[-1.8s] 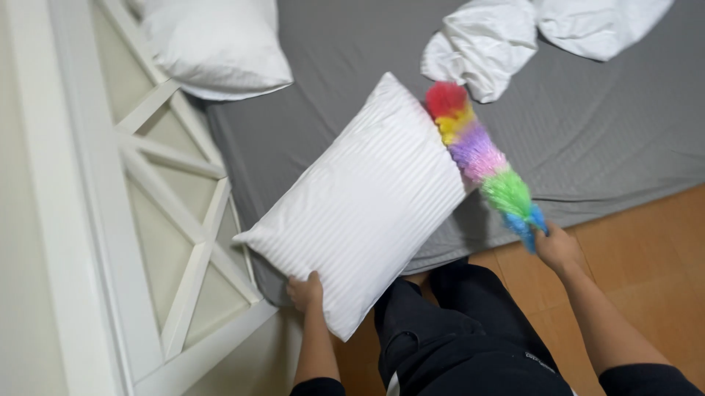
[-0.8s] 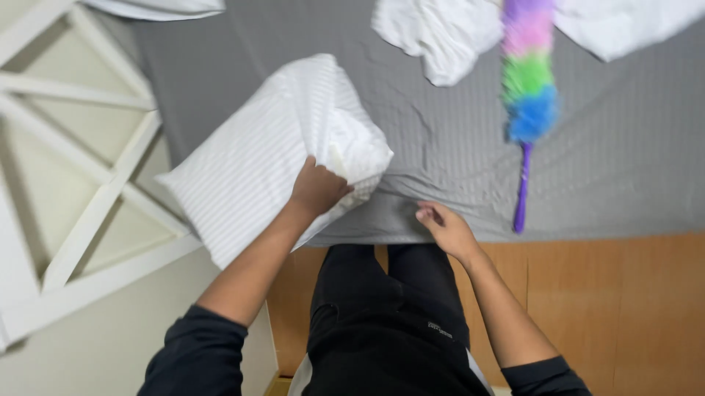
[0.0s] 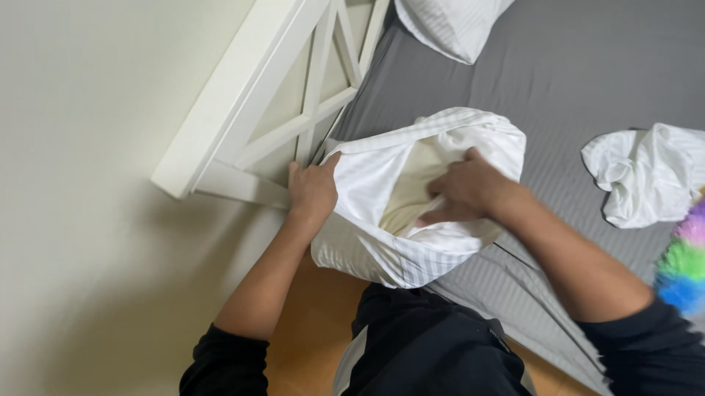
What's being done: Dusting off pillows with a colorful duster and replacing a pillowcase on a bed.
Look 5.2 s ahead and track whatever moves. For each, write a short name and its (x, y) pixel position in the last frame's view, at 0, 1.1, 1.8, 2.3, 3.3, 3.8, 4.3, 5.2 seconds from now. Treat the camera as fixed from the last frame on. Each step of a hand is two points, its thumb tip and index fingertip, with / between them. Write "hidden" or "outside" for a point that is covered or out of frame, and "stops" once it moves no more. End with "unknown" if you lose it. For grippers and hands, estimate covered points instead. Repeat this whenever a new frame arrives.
cream pillow: (413, 196) (457, 128) (375, 139) (364, 127) (332, 180) (376, 206) (403, 153) (368, 210)
white striped pillowcase: (408, 215) (470, 159) (410, 185) (399, 181) (398, 214) (408, 260) (473, 190) (447, 204)
left hand: (320, 177)/(335, 154) (383, 101)/(385, 104) (445, 124)/(435, 82) (350, 94)/(334, 110) (450, 145)/(437, 136) (503, 243)/(497, 235) (388, 229)/(376, 219) (427, 167)/(404, 157)
right hand: (422, 223)/(435, 199) (455, 183)/(466, 140) (458, 164)/(446, 129) (486, 162)/(488, 144) (457, 115)/(440, 120) (452, 150)/(441, 149) (498, 154)/(487, 168) (472, 118)/(469, 127)

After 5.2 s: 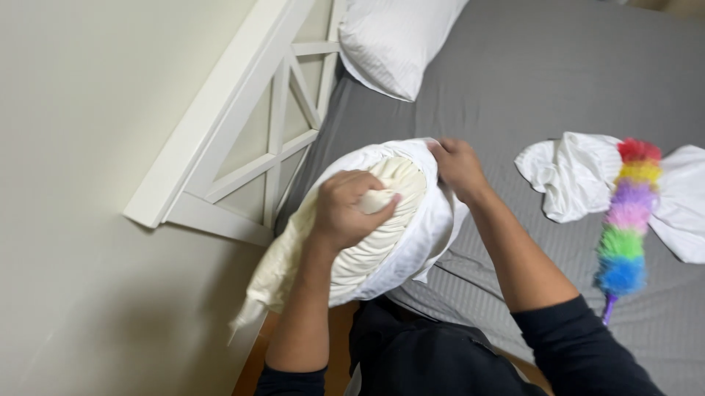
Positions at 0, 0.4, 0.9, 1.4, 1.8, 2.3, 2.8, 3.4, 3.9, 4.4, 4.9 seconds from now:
cream pillow: (347, 236) (373, 229) (419, 218) (477, 180) (371, 196) (342, 266) (401, 241) (491, 205) (621, 314) (616, 303) (651, 306)
white striped pillowcase: (416, 231) (457, 245) (487, 262) (384, 186) (432, 184) (389, 216) (435, 187) (581, 260) (462, 337) (459, 334) (538, 378)
left hand: (394, 195)/(374, 188) (429, 230)/(422, 221) (459, 226)/(454, 214) (525, 298)/(514, 281) (378, 77)/(316, 66) (270, 230)/(238, 237) (399, 206)/(392, 193) (563, 256)/(566, 228) outside outside outside
right hand: (428, 154)/(427, 162) (470, 195)/(459, 202) (492, 246)/(497, 245) (467, 261)/(453, 261) (440, 220)/(431, 231) (420, 265)/(407, 266) (446, 221)/(442, 214) (582, 270)/(567, 255) outside outside/(520, 385) outside/(614, 394)

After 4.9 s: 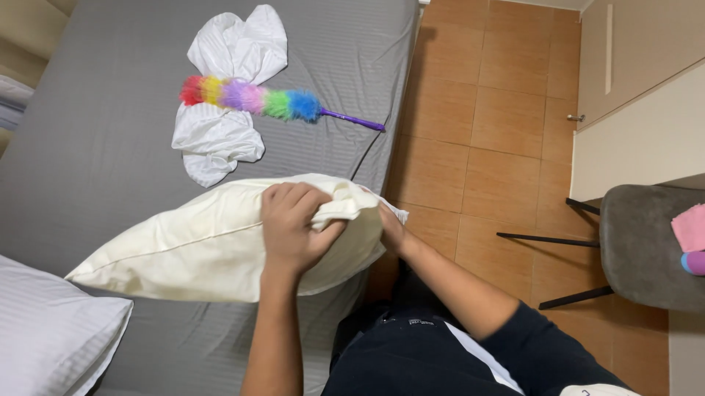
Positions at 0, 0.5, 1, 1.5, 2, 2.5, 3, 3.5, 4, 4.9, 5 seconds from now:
cream pillow: (231, 242) (303, 177) (332, 193) (338, 219) (273, 295) (254, 353) (297, 288) (283, 267) (244, 287) (284, 277) (271, 265)
white striped pillowcase: (347, 262) (321, 248) (325, 259) (297, 304) outside outside (236, 299) (229, 216) (142, 255) (219, 245) (210, 238)
left hand: (342, 219)/(327, 206) (243, 237)/(231, 225) (265, 227)/(275, 223) (246, 273)/(268, 259) (285, 303)/(283, 291) (235, 359)/(222, 347) (304, 375)/(275, 354) (213, 294)/(205, 284) (206, 325)/(134, 328) (236, 312)/(235, 302) (210, 325)/(213, 309)
right hand: (368, 205)/(348, 192) (399, 156)/(392, 154) (415, 182)/(414, 163) (369, 152)/(378, 143) (305, 315)/(271, 260) (304, 295)/(281, 266) (310, 251)/(301, 245) (303, 274)/(287, 261) (272, 306)/(262, 289) (272, 268)/(280, 247) (290, 255)/(295, 235)

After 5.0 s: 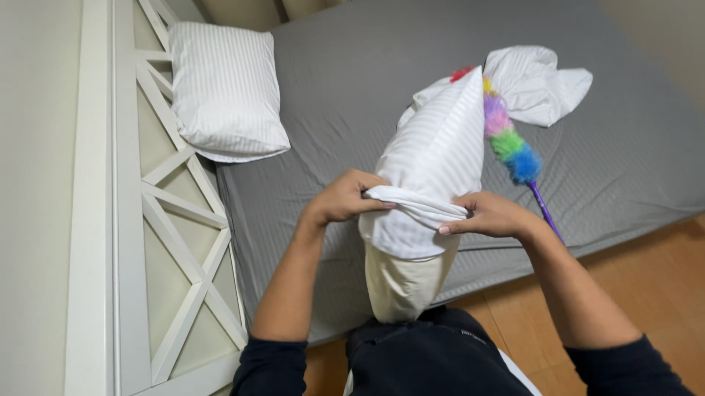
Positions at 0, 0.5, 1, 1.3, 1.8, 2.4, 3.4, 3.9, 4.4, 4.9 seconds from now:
rainbow feather duster: (508, 144) (508, 144) (508, 144) (508, 144) (508, 144) (508, 144) (508, 144) (508, 144) (507, 130) (485, 70)
cream pillow: (416, 225) (387, 235) (401, 251) (400, 245) (371, 231) (392, 228) (370, 187) (370, 187) (373, 190) (370, 204)
white striped pillowcase: (427, 171) (389, 191) (392, 198) (381, 181) (330, 160) (226, 174) (413, 261) (435, 185) (504, 107) (504, 107)
left hand: (389, 211)/(389, 206) (397, 194)/(356, 158) (401, 212)/(404, 202) (368, 197)/(374, 176) (234, 128)/(249, 132) (137, 163)/(148, 165) (369, 247)/(368, 231) (383, 118)/(384, 110) (398, 223)/(399, 243) (357, 241)/(340, 256)
right hand: (444, 233)/(455, 227) (383, 257)/(388, 249) (464, 167)/(479, 162) (449, 158)/(448, 131) (406, 217)/(416, 184) (404, 213)/(405, 199) (444, 214)/(433, 223) (520, 129)/(528, 115) (523, 205)/(535, 195) (507, 143)/(501, 150)

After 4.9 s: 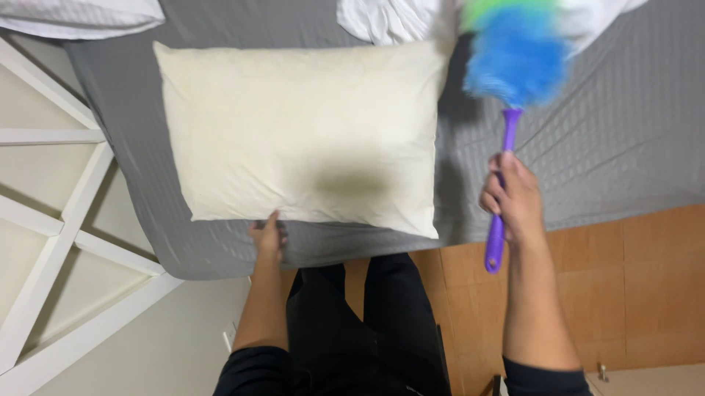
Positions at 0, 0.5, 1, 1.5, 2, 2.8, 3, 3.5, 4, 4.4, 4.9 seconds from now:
rainbow feather duster: (513, 33) (359, 174) (86, 295) (120, 395) outside outside outside outside outside outside outside
cream pillow: (306, 134) (318, 139) (273, 190) (234, 249) (244, 246) (260, 227) (265, 228) (257, 230) (265, 225) (260, 233) (276, 218)
left hand: (276, 210)/(259, 218) (220, 204)/(230, 197) (183, 233)/(212, 216) (136, 264)/(171, 239) (152, 276)/(186, 247) (174, 261)/(203, 236) (171, 261)/(203, 235) (170, 258)/(199, 231) (177, 255)/(208, 235) (177, 265)/(207, 245) (186, 257)/(213, 239)
right hand: (503, 160)/(488, 167) (419, 272)/(427, 287) (247, 292)/(265, 287) (313, 322)/(328, 320) (322, 316)/(346, 314) (216, 395)/(173, 376) (230, 377)/(194, 356) (271, 348)/(261, 316) (265, 350)/(243, 303) (267, 316)/(266, 278) (313, 290)/(309, 260)

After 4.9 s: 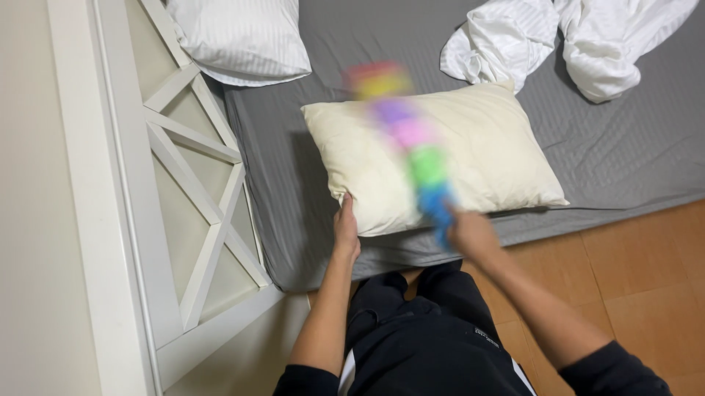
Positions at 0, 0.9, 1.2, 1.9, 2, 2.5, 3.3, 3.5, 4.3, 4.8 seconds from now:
rainbow feather duster: (426, 167) (525, 184) (482, 190) (488, 176) (496, 199) (529, 221) (382, 240) (504, 185) (538, 158) (337, 230)
cream pillow: (430, 156) (423, 154) (414, 179) (405, 174) (402, 170) (417, 166) (449, 174) (426, 175) (416, 183) (419, 182)
left hand: (344, 196)/(354, 193) (323, 187)/(341, 175) (339, 249)/(334, 248) (413, 239)/(400, 203) (411, 237)/(401, 202) (406, 231)/(397, 204) (369, 234)/(360, 231) (373, 240)/(359, 228) (336, 239)/(328, 234) (321, 272)/(323, 267)
right hand: (461, 215)/(455, 192) (512, 241)/(510, 228) (502, 239)/(502, 221) (517, 219)/(513, 206) (526, 235)/(525, 225) (529, 253)/(534, 249) (437, 247)/(435, 241) (512, 212)/(525, 220) (509, 192)/(517, 170) (385, 257)/(363, 232)

